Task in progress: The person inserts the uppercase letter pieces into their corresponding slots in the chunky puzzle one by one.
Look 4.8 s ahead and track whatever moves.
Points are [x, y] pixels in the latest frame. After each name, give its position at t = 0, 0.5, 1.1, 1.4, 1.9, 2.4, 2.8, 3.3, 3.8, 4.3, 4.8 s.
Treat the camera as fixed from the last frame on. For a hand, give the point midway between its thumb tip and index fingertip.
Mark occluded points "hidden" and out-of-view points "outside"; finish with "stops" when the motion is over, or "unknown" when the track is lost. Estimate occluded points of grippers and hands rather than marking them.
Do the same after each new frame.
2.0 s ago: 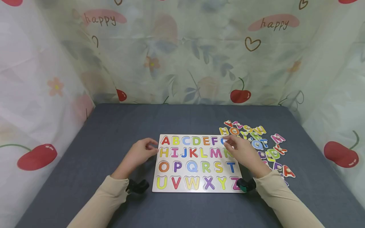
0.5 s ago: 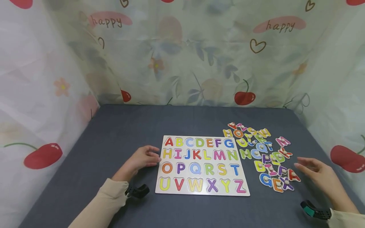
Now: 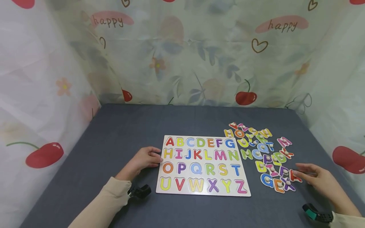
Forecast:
red letter A piece: [295, 176] [294, 176] [294, 175] [294, 175] [294, 175] [295, 170] [278, 149] [232, 131] [195, 130] [177, 134] [170, 141]
right hand: [290, 165] [289, 169] [287, 172] [288, 173] [288, 172] [290, 168] [273, 148] [230, 131] [195, 130] [178, 133] [171, 138]

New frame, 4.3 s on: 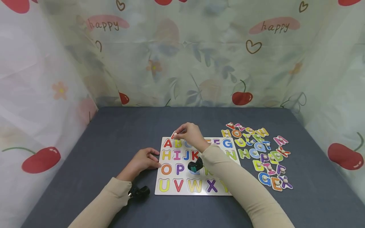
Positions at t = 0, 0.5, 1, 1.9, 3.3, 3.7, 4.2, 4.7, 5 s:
red letter A piece: [175, 136] [168, 143] stops
right hand: [175, 135] [168, 140] [168, 141] [168, 142] [205, 125] [236, 126] [251, 145] [253, 159] [253, 162]

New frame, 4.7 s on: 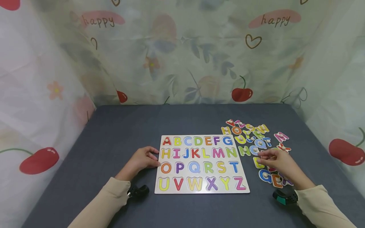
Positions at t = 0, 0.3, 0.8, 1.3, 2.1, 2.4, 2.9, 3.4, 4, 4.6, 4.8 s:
yellow-green letter B piece: [258, 163] [259, 162] [258, 163] [254, 154] [204, 132] [189, 132] [179, 137] [177, 140] stops
right hand: [253, 156] [254, 159] [254, 161] [249, 152] [202, 132] [188, 132] [179, 136] [177, 139] stops

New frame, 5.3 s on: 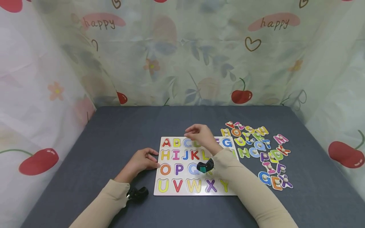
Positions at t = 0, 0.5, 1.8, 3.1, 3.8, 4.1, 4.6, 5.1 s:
light blue letter C piece: [254, 153] [254, 153] [254, 153] [253, 146] [221, 130] [205, 132] [189, 138] [187, 142]
right hand: [186, 133] [216, 130] [249, 147] [249, 144] [220, 129] [204, 131] [190, 137] [187, 140]

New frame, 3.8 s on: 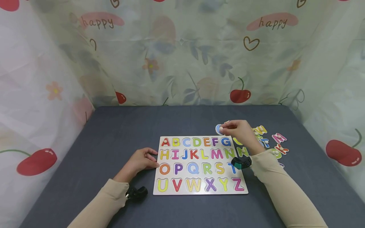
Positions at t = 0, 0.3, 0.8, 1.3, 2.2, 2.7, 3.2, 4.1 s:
light blue letter C piece: [220, 129] [204, 131] [189, 138] [186, 141] stops
right hand: [219, 129] [203, 130] [189, 136] [186, 139] [185, 141] [186, 141] [189, 137] [235, 125]

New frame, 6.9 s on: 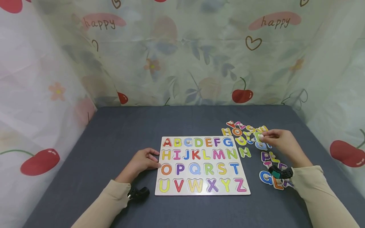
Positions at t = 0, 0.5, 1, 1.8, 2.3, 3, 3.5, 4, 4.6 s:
green letter D piece: [259, 136] [220, 129] [200, 138] [198, 141] stops
right hand: [257, 136] [220, 129] [199, 137] [198, 141] [198, 142] [201, 137] [224, 127] [248, 130] [268, 150]

